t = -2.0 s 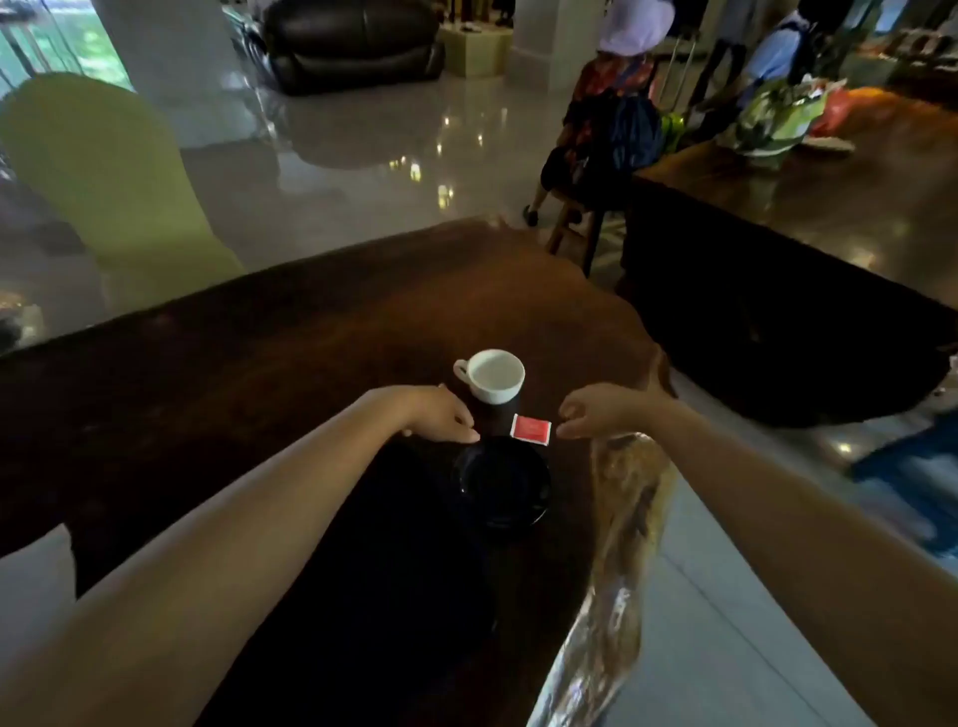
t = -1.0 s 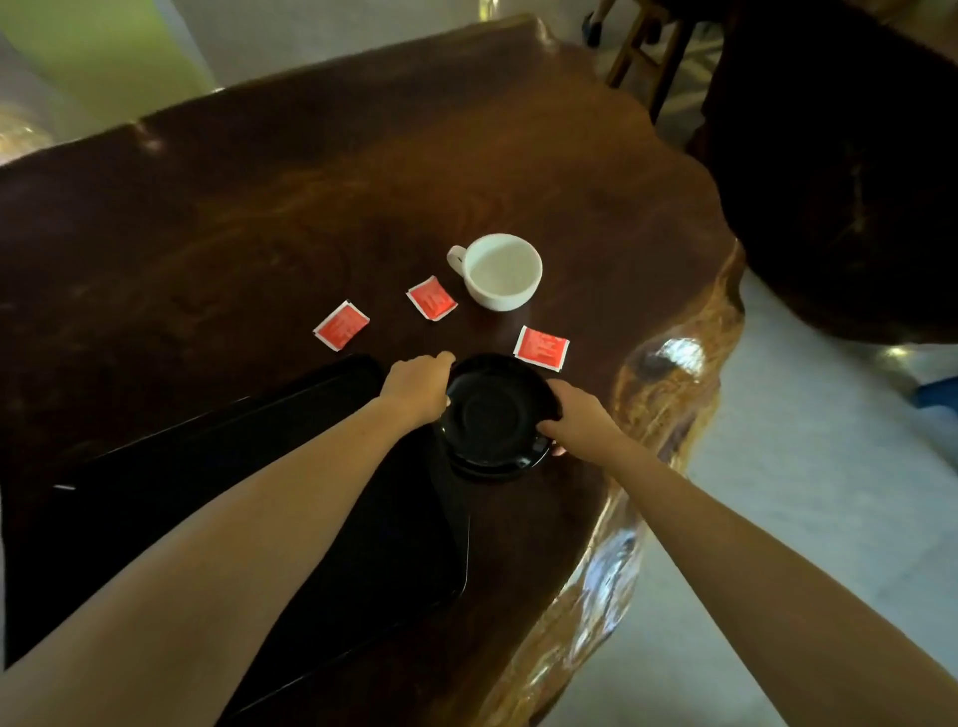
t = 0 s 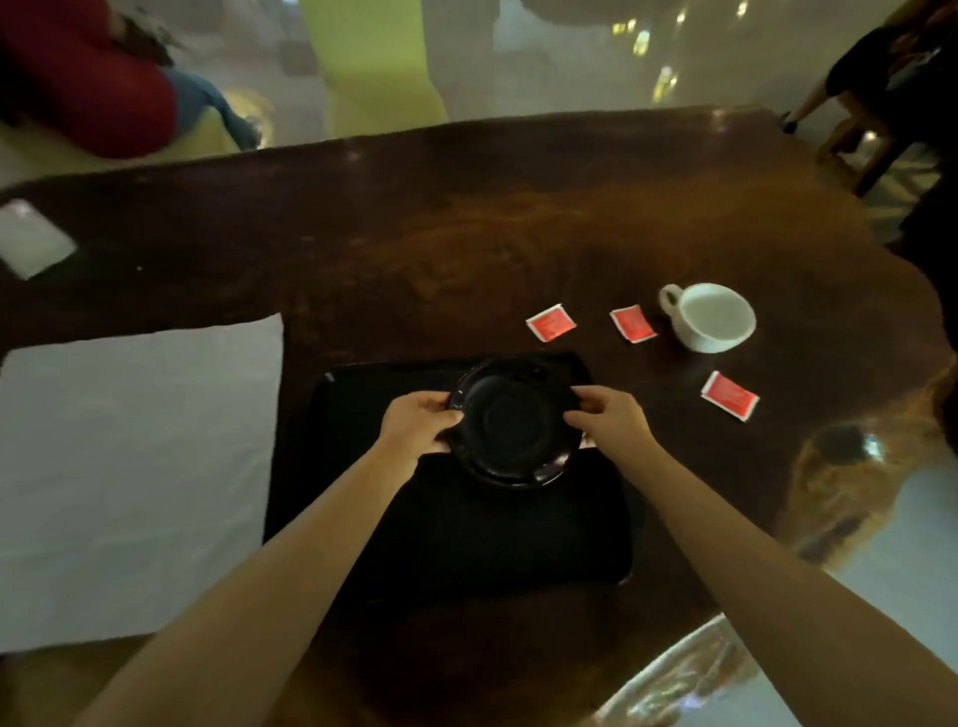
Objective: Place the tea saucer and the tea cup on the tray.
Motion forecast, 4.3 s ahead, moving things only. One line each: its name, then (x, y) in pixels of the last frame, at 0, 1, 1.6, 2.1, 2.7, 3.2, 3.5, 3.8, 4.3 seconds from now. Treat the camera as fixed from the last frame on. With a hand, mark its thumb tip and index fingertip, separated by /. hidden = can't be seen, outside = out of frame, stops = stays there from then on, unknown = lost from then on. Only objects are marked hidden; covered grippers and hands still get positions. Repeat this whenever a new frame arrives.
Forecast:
black saucer: (513, 423) (395, 421) stops
left hand: (462, 416)/(461, 396) (347, 432)/(355, 422) (348, 432)/(357, 419) (340, 401)/(330, 369) (564, 386)/(558, 372) (653, 356)/(640, 337) (641, 335)/(628, 312) (656, 311)/(656, 273) (659, 290)/(665, 292)
right hand: (566, 416)/(568, 388) (454, 404)/(456, 382) (453, 400)/(457, 378) (456, 400)/(473, 373) (634, 427)/(657, 393) (732, 408)/(747, 377) (739, 390)/(749, 350) (719, 372)/(740, 333) (701, 347)/(734, 310)

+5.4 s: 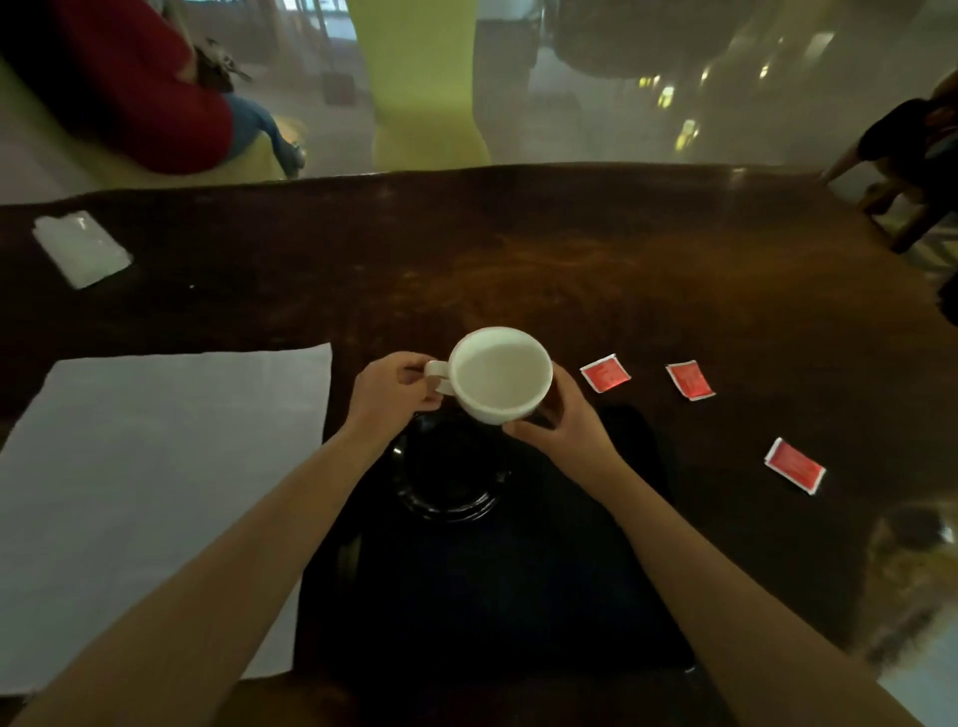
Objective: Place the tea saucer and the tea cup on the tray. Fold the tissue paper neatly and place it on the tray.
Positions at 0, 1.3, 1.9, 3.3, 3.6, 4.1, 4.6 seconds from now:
white tea cup: (498, 375) (450, 450) stops
white tissue napkin: (157, 502) (157, 502) (157, 502) (157, 502) (148, 506) (123, 495) (74, 509)
left hand: (437, 380)/(436, 366) (394, 448)/(396, 434) (393, 450)/(395, 438) (167, 683)/(166, 618) (164, 657)/(183, 613) (5, 661)/(37, 649) outside/(67, 704)
right hand: (502, 428)/(530, 359) (451, 496)/(476, 431) (455, 498)/(471, 434) (247, 632)/(260, 591) (257, 593)/(285, 555) (160, 649)/(182, 638) (197, 567)/(186, 543)

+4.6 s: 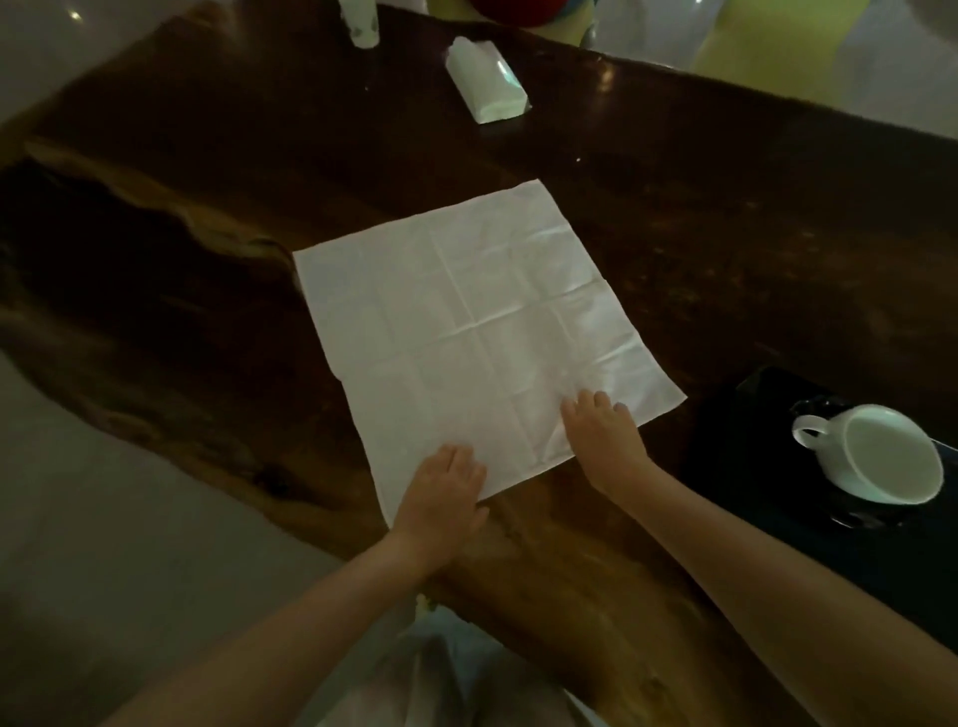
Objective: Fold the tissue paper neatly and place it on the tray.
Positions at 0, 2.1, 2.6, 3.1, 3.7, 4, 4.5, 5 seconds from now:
white tissue napkin: (472, 333) (666, 156) (550, 312) (529, 335) (544, 299) (539, 308) (543, 311) (548, 308)
right hand: (579, 436)/(573, 411) outside (696, 427)/(681, 411) (663, 422)/(663, 432) (705, 282)/(689, 306) (691, 299)/(688, 309) (661, 278)/(687, 270) (614, 293)/(640, 270)

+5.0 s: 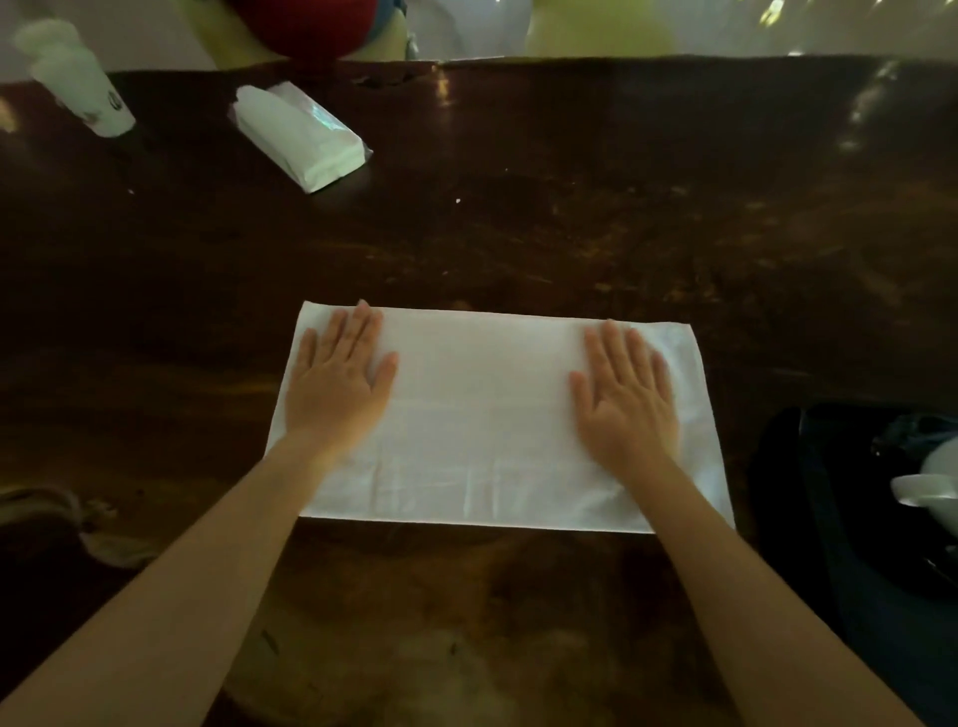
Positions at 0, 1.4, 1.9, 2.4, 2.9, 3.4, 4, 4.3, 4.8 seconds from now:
white tissue napkin: (497, 417) (508, 465) (509, 469) (511, 476) (511, 469) (509, 475) (504, 440) stops
left hand: (389, 352)/(372, 306) (441, 493)/(427, 428) (348, 569)/(373, 513) (344, 600)/(363, 576) (316, 541)/(327, 530) (256, 461)/(261, 453) (303, 370)/(297, 381) (312, 381)/(301, 385) (436, 419)/(433, 365)
right hand: (579, 372)/(596, 325) (510, 516)/(524, 448) (665, 589)/(655, 517) (673, 613)/(671, 568) (690, 588)/(677, 577) (743, 495)/(749, 511) (727, 400)/(724, 413) (711, 403)/(722, 414) (463, 421)/(458, 373)

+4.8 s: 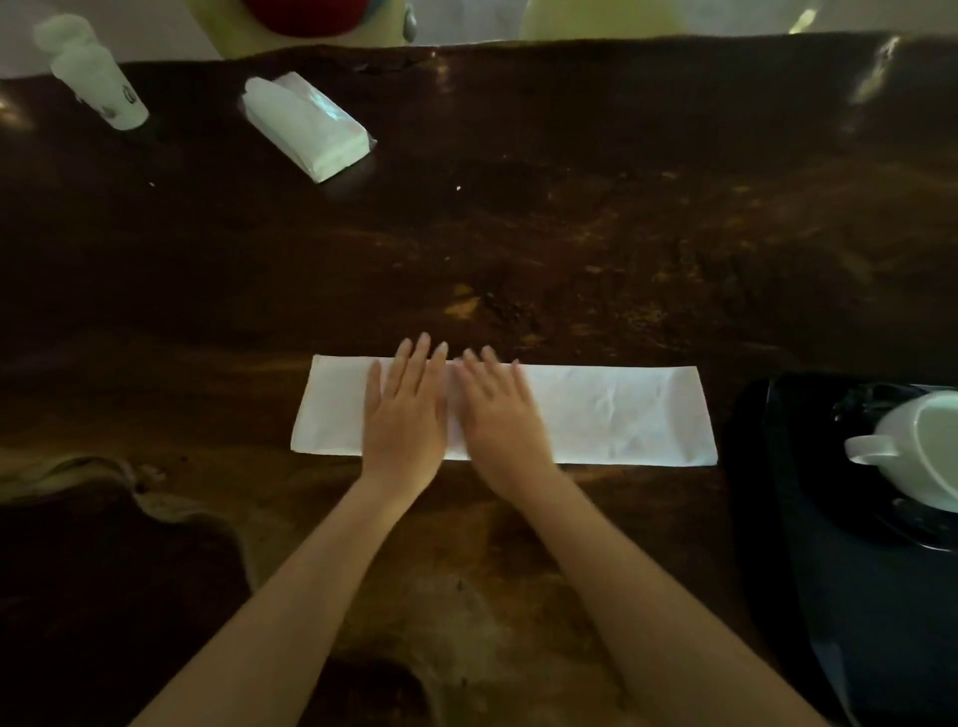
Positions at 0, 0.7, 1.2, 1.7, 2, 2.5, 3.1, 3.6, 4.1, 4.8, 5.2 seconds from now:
white tissue napkin: (501, 411) (501, 411) (501, 411) (501, 411) (501, 411) (503, 408) (472, 405) (457, 405) (455, 409) (458, 413) (449, 418)
left hand: (442, 393)/(438, 345) (417, 383)/(380, 345) (499, 392)/(490, 347) (388, 385)/(363, 341) (470, 398)/(464, 343) (527, 440)/(517, 390) (510, 435)/(496, 373) (503, 437)/(497, 379) (528, 437)/(515, 393) (351, 407)/(310, 370) (319, 417)/(284, 411)
right hand: (466, 394)/(461, 352) (627, 391)/(656, 349) (626, 392)/(652, 349) (638, 387)/(653, 345) (698, 421)/(728, 385) (687, 425)/(712, 416) (562, 421)/(564, 401) (531, 449)/(522, 427) (537, 401)/(540, 349) (530, 438)/(545, 361) (533, 445)/(548, 367)

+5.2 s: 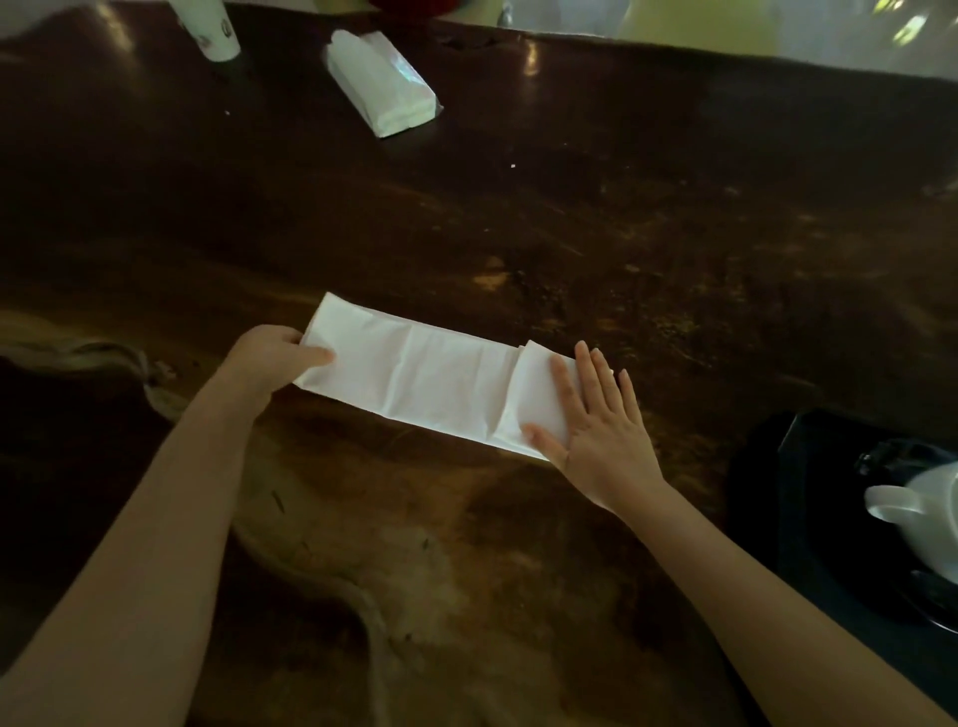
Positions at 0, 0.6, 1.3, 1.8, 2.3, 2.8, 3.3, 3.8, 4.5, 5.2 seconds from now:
white tissue napkin: (454, 385) (507, 391) (512, 399) (507, 419) (488, 397) (477, 390) (474, 374) (477, 384) (484, 381) (516, 396)
left hand: (327, 352)/(297, 341) (511, 406)/(489, 363) (516, 421)/(498, 365) (501, 441)/(519, 398) (496, 451)/(516, 398) (467, 385)/(451, 366) (433, 352)/(402, 340) (440, 373)/(430, 344) (471, 343)/(467, 320) (504, 347)/(492, 345)
right hand: (529, 422)/(561, 351) (530, 420)/(563, 350) (532, 437)/(565, 367) (618, 470)/(580, 439) (547, 381)/(536, 369) (515, 386)/(501, 376) (506, 348)/(512, 334) (504, 365)/(510, 323) (513, 360)/(523, 318) (530, 322)/(527, 333)

